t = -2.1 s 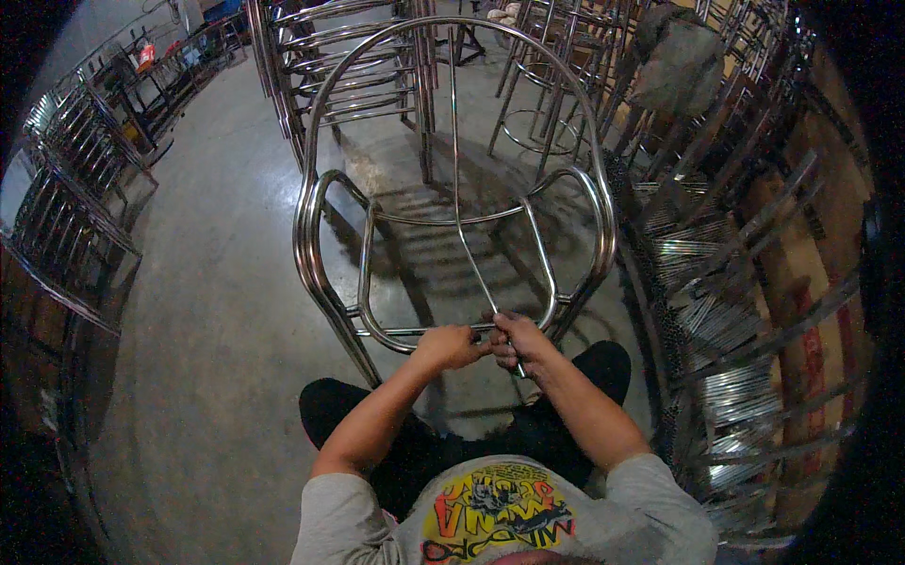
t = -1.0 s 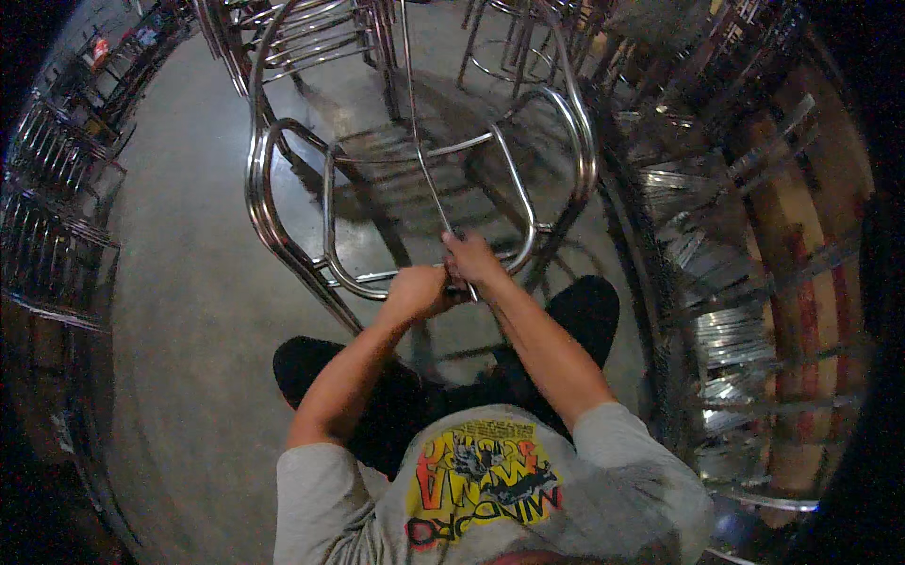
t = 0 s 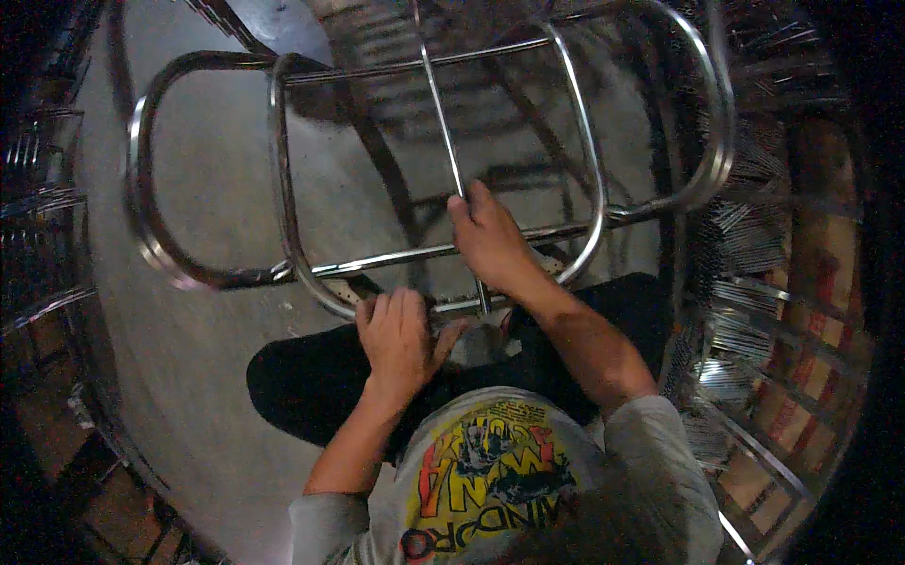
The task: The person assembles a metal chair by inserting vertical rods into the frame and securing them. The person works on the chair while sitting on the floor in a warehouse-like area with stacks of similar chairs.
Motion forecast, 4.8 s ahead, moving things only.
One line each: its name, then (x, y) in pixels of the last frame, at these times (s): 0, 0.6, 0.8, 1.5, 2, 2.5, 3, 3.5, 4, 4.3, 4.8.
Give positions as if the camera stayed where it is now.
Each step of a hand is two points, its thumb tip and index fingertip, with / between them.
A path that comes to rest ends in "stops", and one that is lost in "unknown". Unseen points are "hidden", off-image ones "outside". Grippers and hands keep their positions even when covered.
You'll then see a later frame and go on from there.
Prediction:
bent chrome rod: (424, 54) (450, 62) (446, 54) (462, 74) (461, 78) (454, 58) (416, 45) (411, 29) stops
left hand: (458, 319)/(420, 306) (477, 328)/(439, 312) (479, 324)/(436, 298) (324, 415)/(292, 381) (430, 332)/(392, 307) (456, 323)/(422, 308) (432, 298)/(406, 286) (407, 312)/(371, 299) (420, 321)/(375, 311) (417, 319)/(377, 307) (448, 271)/(420, 236)
right hand: (451, 197)/(463, 200) (456, 174)/(473, 178) (462, 170)/(478, 178) (462, 189)/(477, 179) (464, 186)/(477, 178) (460, 191)/(476, 189) (485, 217)/(509, 169) (694, 66)/(701, 60) (673, 75)/(677, 70) (728, 61)/(732, 65) unknown

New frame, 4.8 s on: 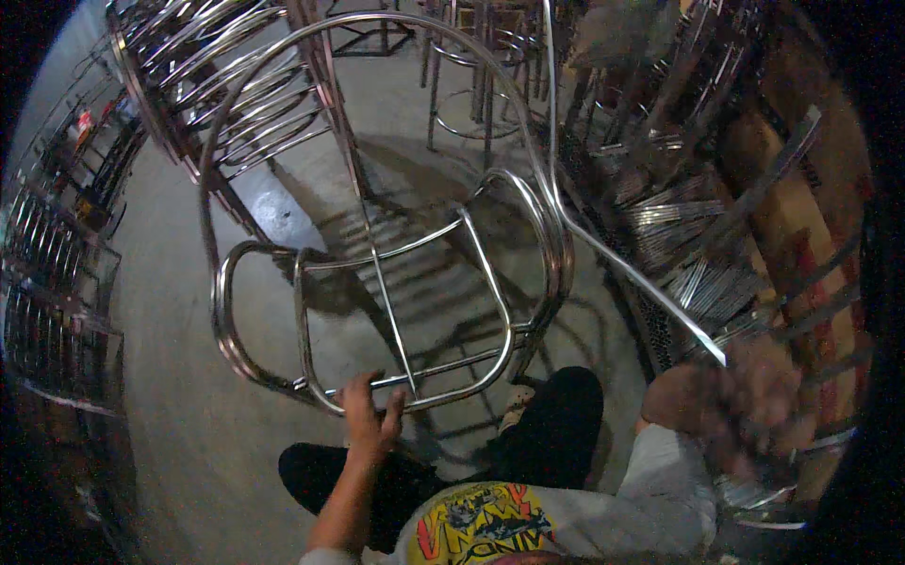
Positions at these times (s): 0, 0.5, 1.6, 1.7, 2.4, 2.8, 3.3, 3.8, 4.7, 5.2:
bent chrome rod: (566, 219) (411, 313) (413, 254) (417, 253) (392, 238) (395, 235) (392, 237) (387, 237) stops
left hand: (402, 390)/(382, 371) (388, 246)/(397, 255) (408, 308)/(390, 281) (408, 306)/(390, 280) (402, 290)/(394, 283) (399, 287)/(395, 284) (399, 290)/(393, 288) (392, 285)/(392, 292) (374, 297)/(374, 294) (370, 309)/(369, 305)
right hand: (792, 404)/(763, 391) (555, 459)/(547, 452) (484, 363)/(486, 366) (481, 356)/(482, 359) (413, 333)/(426, 330) (414, 335)/(425, 323) (420, 348)/(434, 336) (411, 347)/(426, 349) (598, 182)/(609, 179) (580, 180)/(585, 178)

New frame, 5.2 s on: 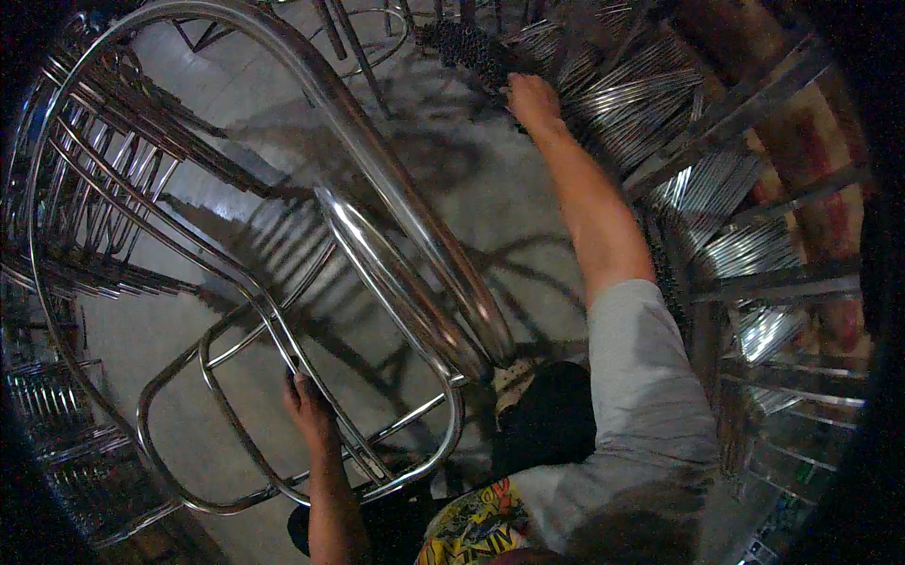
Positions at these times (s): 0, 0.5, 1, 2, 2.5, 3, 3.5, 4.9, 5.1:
bent chrome rod: (247, 292) (267, 305) (261, 319) stops
bent chrome rod: (262, 288) (262, 288) (262, 288) (262, 288) (262, 288) (270, 299) (263, 310) (275, 312) (275, 312)
bent chrome rod: hidden (544, 65) (256, 499) (264, 383) (254, 338) (252, 335) (262, 300) (257, 311) (257, 320)
left hand: (298, 376)/(299, 363) (300, 362)/(305, 353) (219, 380)/(230, 328) (206, 294)/(214, 279) (298, 377)/(300, 378) (307, 400)/(317, 395) (310, 360)/(321, 361) (318, 384)/(321, 383) (313, 394)/(314, 386)
right hand: (506, 88)/(513, 82) outside unknown

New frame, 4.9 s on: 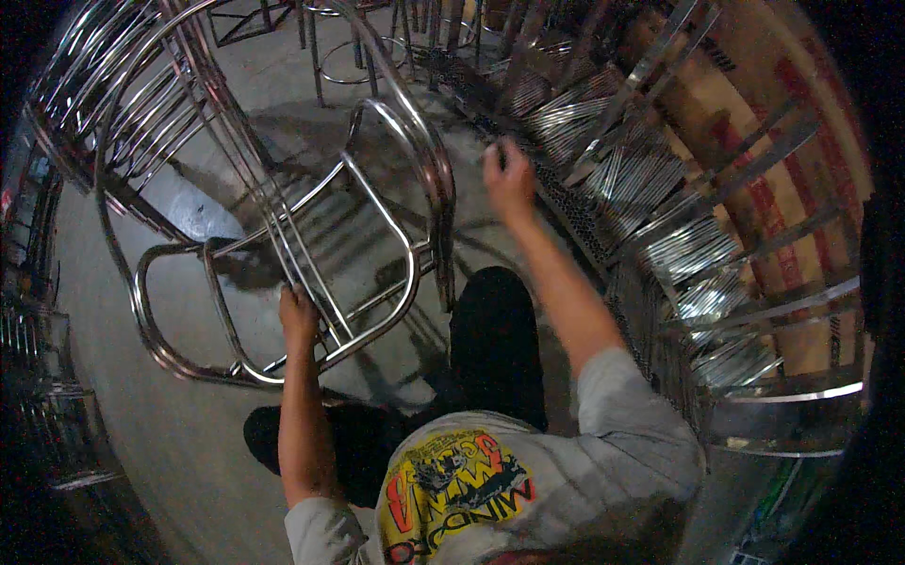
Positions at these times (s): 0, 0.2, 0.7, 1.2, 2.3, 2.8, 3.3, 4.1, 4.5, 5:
bent chrome rod: hidden hidden (628, 82) (474, 235) (301, 206) (299, 206) (283, 218) (292, 203) stops
left hand: (299, 287)/(300, 293) (294, 294)/(293, 294) (295, 298)/(291, 299) (356, 181)/(348, 160) (342, 259)/(317, 235) (343, 259)/(317, 237) (339, 263)/(303, 233) (330, 260)/(302, 233) (324, 256)/(308, 230) (319, 271)/(308, 236)
right hand: (483, 163)/(487, 161) (522, 145)/(528, 142) (585, 88)/(581, 91) (760, 427)/(753, 404) (418, 296)/(422, 293) (405, 289)/(408, 291) (377, 288)/(380, 288) (340, 261)/(355, 263) (341, 278)/(351, 267) (506, 135)/(514, 133)

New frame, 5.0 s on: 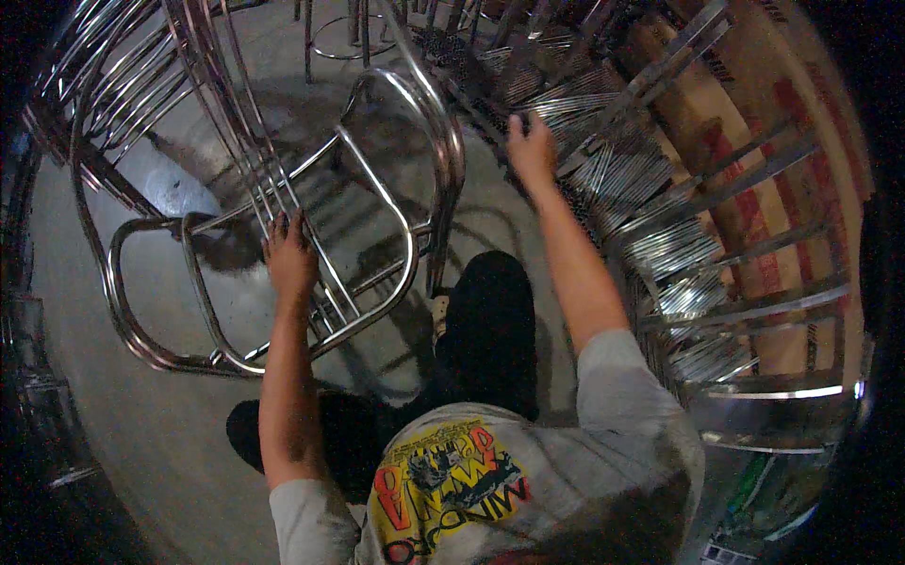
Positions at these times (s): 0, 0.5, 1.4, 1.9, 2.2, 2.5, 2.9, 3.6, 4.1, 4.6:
bent chrome rod: (286, 181) (286, 181) (286, 181) (286, 181) (286, 181) (286, 181) (286, 181) (274, 172) (291, 157) (278, 177)
bent chrome rod: hidden hidden (291, 214) (257, 266) (245, 243) (248, 230) (242, 208) (256, 199) (262, 192) (265, 219)
left hand: (306, 247)/(297, 210) (298, 253)/(293, 215) (253, 150)/(277, 130) (230, 193)/(243, 199) (226, 176)/(239, 181) (228, 170)/(238, 178) (277, 263)/(276, 271) (274, 246)/(282, 253) (277, 236)/(283, 239) (290, 259)/(299, 265)
right hand: (511, 120)/(517, 119) (513, 136)/(519, 130) (662, 441)/(627, 425) (376, 364)/(375, 375) (349, 340)/(338, 345) (336, 332)/(340, 343) (294, 338)/(299, 345) (327, 287)/(337, 246) (323, 284)/(325, 240) (336, 303)/(327, 258)

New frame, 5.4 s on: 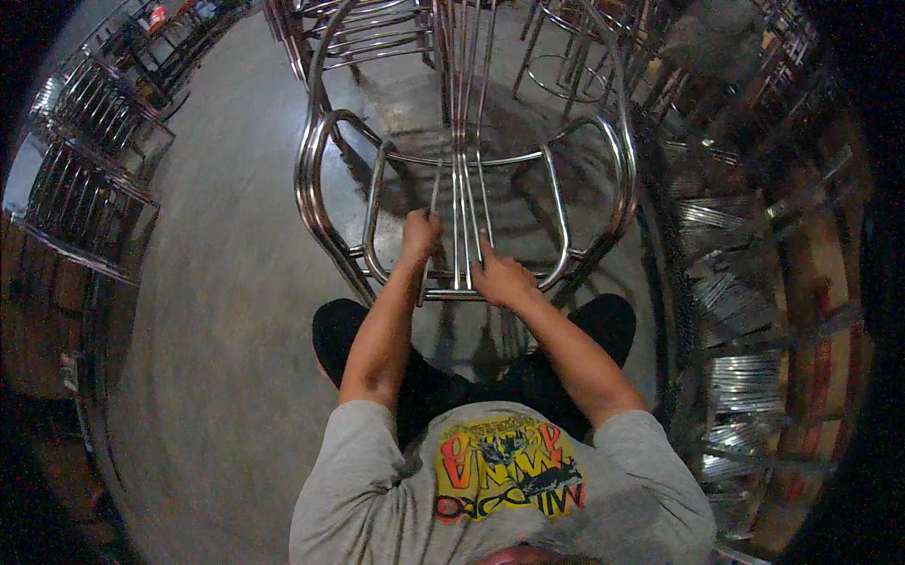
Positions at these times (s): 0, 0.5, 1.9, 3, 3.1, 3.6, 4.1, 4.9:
bent chrome rod: hidden hidden hidden hidden hidden (828, 326) (763, 266) (499, 223)
left hand: (436, 212)/(432, 217) (443, 208)/(444, 219) (452, 213)/(443, 217) (443, 249)/(417, 221) (450, 250)/(421, 221) (454, 245)/(427, 221) (631, 205)/(609, 173) (502, 159)/(496, 167)
right hand: (475, 265)/(487, 232) (475, 263)/(487, 230) (477, 264)/(493, 231) (672, 317)/(684, 313) (682, 313)/(691, 309) (795, 328)/(804, 330) (794, 485)/(805, 476) (560, 355)/(540, 351)

